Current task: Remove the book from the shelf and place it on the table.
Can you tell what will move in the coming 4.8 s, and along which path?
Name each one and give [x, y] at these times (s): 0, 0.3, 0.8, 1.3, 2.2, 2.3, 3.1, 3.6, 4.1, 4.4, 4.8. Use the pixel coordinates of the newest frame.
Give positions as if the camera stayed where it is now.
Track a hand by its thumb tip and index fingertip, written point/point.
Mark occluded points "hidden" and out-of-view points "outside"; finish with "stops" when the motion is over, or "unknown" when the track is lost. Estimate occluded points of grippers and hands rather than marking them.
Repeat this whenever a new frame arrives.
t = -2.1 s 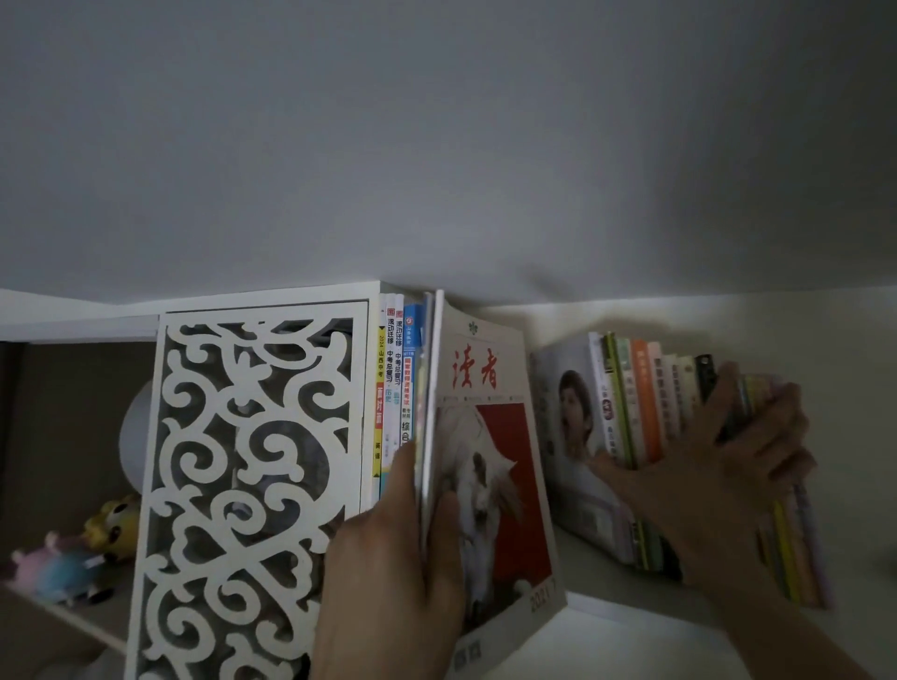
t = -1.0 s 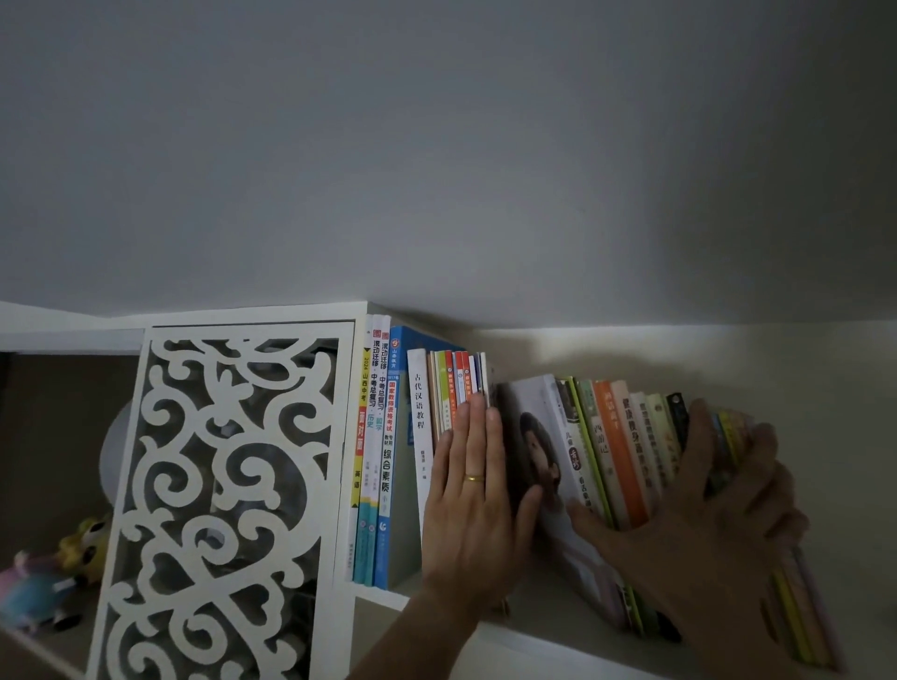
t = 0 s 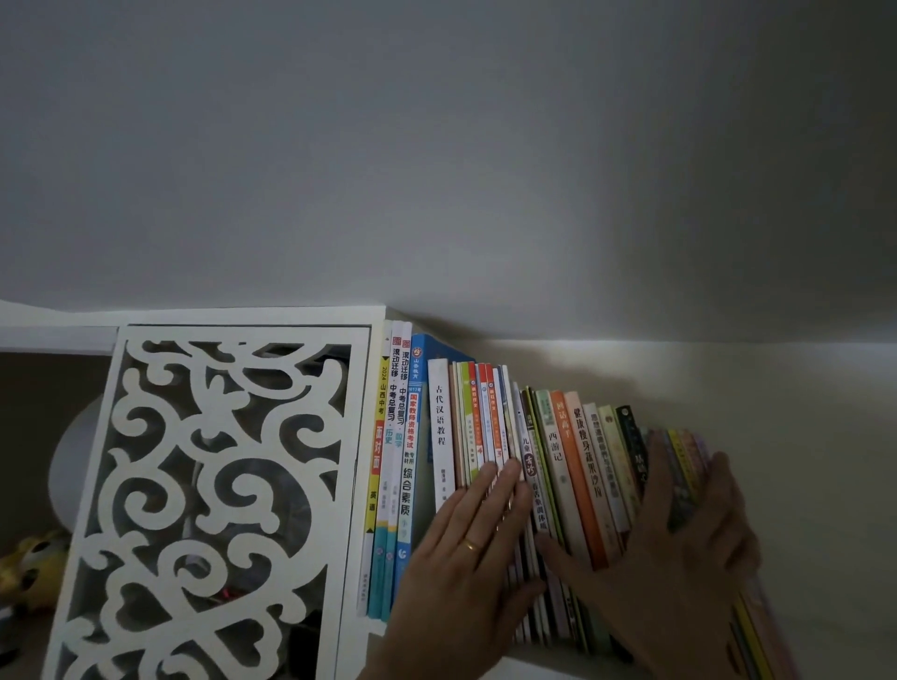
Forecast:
white book with dark photo cover: hidden hidden hidden hidden [530, 530] [522, 562] [595, 471] [582, 487] [544, 492] [532, 492] [540, 444]
set of colorful children's books: [715, 547] [704, 523] [724, 538] [723, 558] [697, 557] [695, 551] [774, 561] [757, 559] [740, 561] [725, 558] [679, 523]
bunch of paperbacks with orange, white and black spines: [584, 498] [582, 493] [609, 491] [611, 498] [597, 492] [600, 493] [694, 503] [667, 502] [639, 493] [621, 499] [639, 527]
left hand: [539, 576]/[522, 485] [515, 441]/[501, 386] [549, 440]/[512, 357] [522, 415]/[504, 360] [490, 494]/[471, 492] [471, 537]/[445, 517] [574, 381]/[560, 368] [584, 488]/[545, 400] [556, 509]/[519, 432] [545, 497]/[513, 428] [630, 581]/[585, 493]
right hand: [538, 538]/[655, 444] [529, 530]/[649, 434] [568, 514]/[683, 439] [569, 516]/[691, 442] [547, 521]/[672, 442] [551, 518]/[674, 441] [642, 514]/[776, 441] [617, 509]/[746, 440] [584, 505]/[713, 439] [561, 505]/[694, 442] [708, 600]/[820, 522]

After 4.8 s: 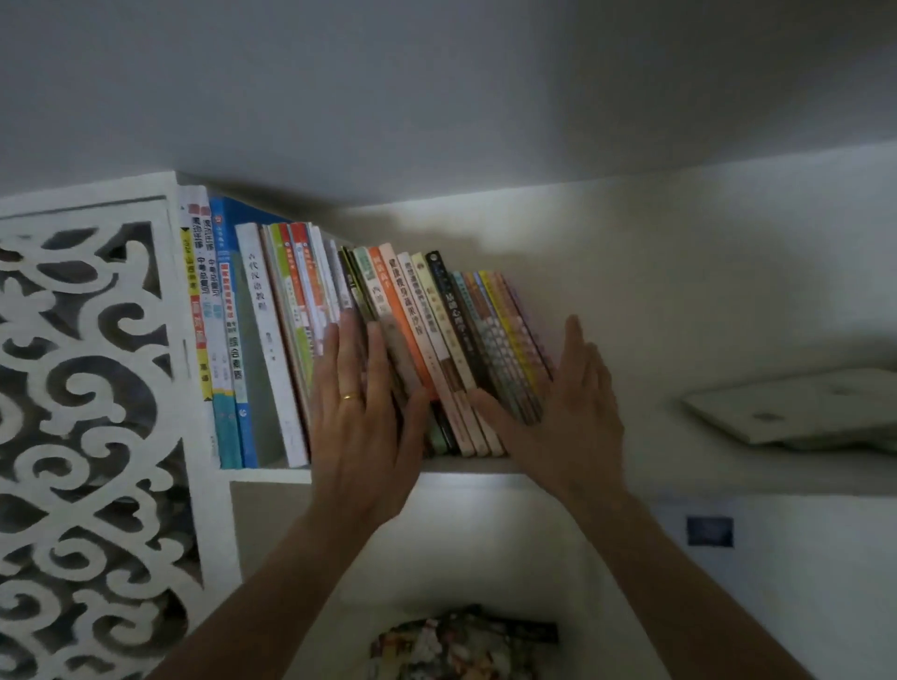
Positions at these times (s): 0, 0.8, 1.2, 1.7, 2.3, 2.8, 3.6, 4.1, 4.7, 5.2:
pair of cream and orange textbooks: hidden outside outside outside [760, 278] [549, 328] [553, 338] [490, 334] [371, 326] [411, 319]
set of colorful children's books: [507, 351] [484, 353] [484, 353] [484, 353] [484, 353] [484, 353] [484, 353] [484, 353] [489, 346] [489, 341]
bunch of paperbacks with orange, white and black spines: [413, 344] hidden hidden hidden [471, 342] stops
left hand: [416, 389]/[382, 327] outside/[870, 384] outside/[837, 388] outside/[836, 391] [766, 394]/[667, 332] [616, 412]/[590, 417] [618, 390]/[586, 383] unknown
right hand: [471, 390]/[570, 318] outside outside outside [728, 314]/[711, 324] [596, 375]/[583, 372] [594, 394]/[587, 396] unknown

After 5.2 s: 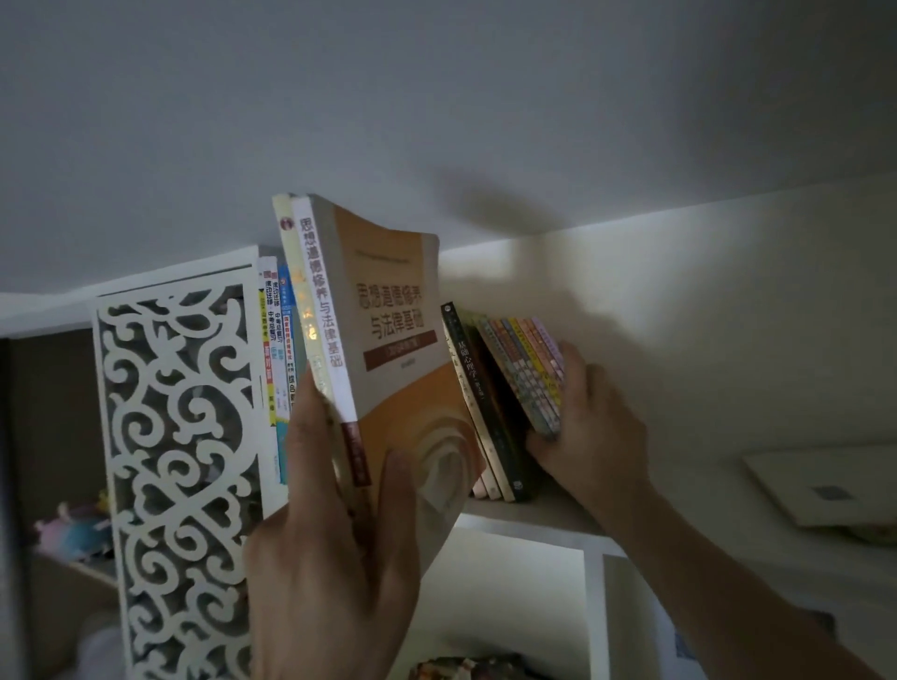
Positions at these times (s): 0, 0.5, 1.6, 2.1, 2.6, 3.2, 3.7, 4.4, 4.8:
pair of cream and orange textbooks: [385, 379] [534, 381] hidden hidden [488, 375] stops
set of colorful children's books: [526, 386] [654, 359] hidden hidden hidden [522, 366] stops
stack of thin green, blue and white books: [827, 491] [827, 491] [827, 491] [827, 491] [827, 491] outside [880, 466] [630, 411] [610, 414]
left hand: [423, 471]/[357, 380] [576, 416]/[517, 373] unknown
right hand: [519, 432]/[562, 340] [613, 389]/[694, 356] unknown

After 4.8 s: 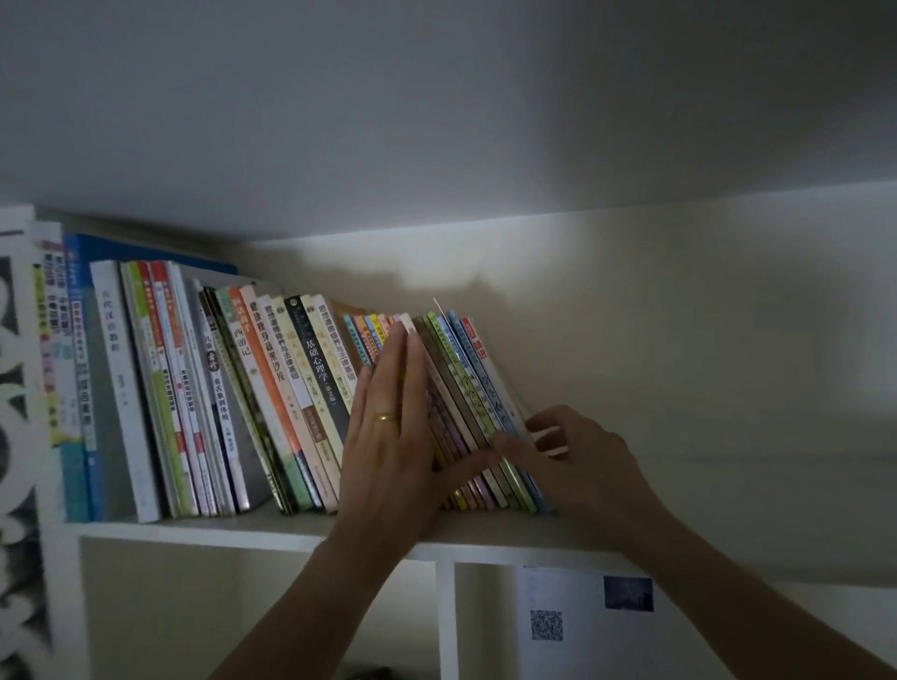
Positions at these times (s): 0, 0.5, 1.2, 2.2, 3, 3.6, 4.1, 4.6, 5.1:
stack of thin green, blue and white books: [476, 414] [500, 414] [498, 406] [496, 407] hidden hidden hidden hidden hidden
illustrated booklet titled 高山流水: hidden hidden [546, 380] [320, 529] hidden hidden hidden hidden hidden
left hand: [505, 444]/[416, 338] [491, 445]/[450, 359] [491, 448]/[472, 376] [237, 551]/[267, 518] outside unknown
right hand: [497, 429]/[521, 421] [503, 425]/[514, 433] [546, 440]/[565, 416] [502, 438]/[524, 430] unknown

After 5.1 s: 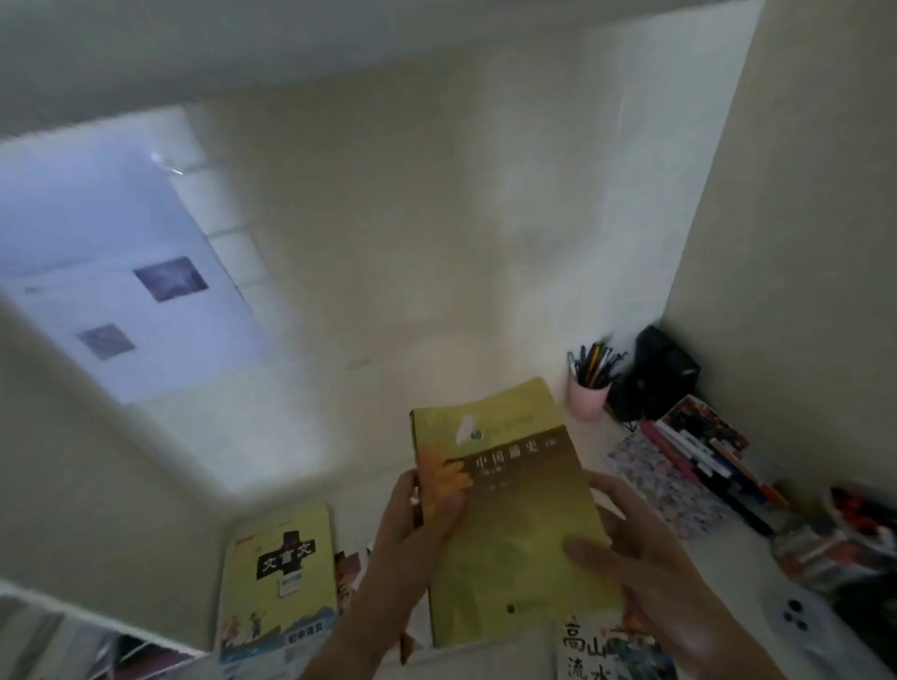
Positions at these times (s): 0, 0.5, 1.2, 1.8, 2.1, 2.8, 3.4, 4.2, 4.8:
yellow-green Chinese history book: [512, 512] outside outside outside outside outside hidden hidden hidden
right hand: [568, 539]/[566, 490] outside outside outside unknown

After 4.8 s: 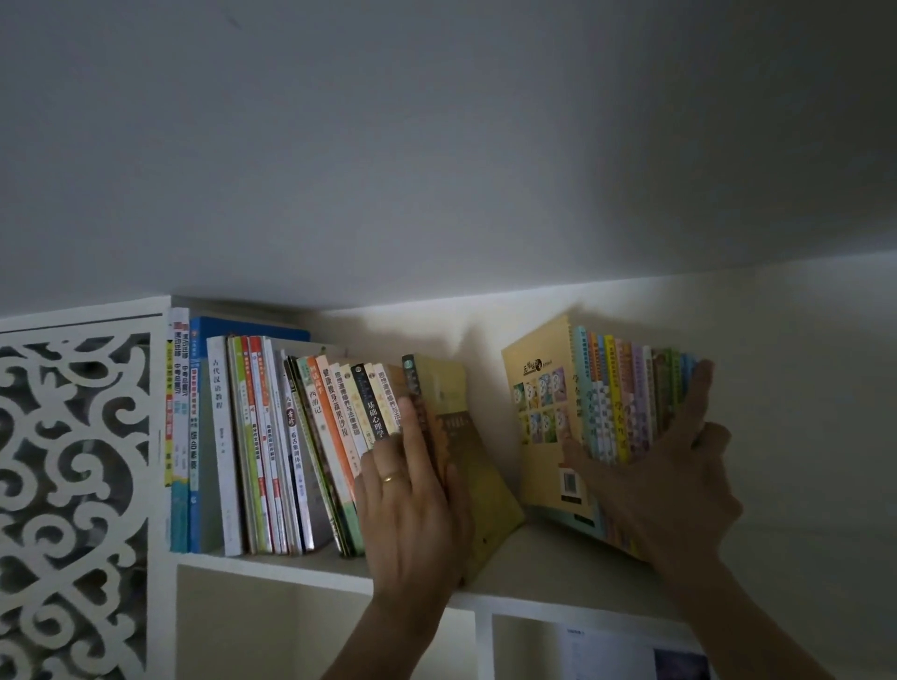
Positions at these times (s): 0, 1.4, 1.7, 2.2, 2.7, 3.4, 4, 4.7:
set of colorful children's books: [589, 414] [467, 458] stops
stack of thin green, blue and white books: [670, 407] [527, 462] [523, 466] [534, 473] [525, 468] [511, 464] [511, 465] [505, 461]
yellow-green Chinese history book: [455, 463] [402, 428] stops
left hand: [445, 461]/[401, 408] [510, 518]/[456, 418] [516, 502]/[458, 412] [529, 407]/[492, 362] [499, 495]/[457, 418] [445, 540]/[439, 441] [335, 544]/[316, 475] outside
right hand: [563, 439]/[710, 367] [514, 522]/[552, 479] [523, 523]/[540, 478] [555, 552]/[558, 482] [565, 569]/[560, 502] [523, 523]/[537, 488] [499, 544]/[547, 518] outside

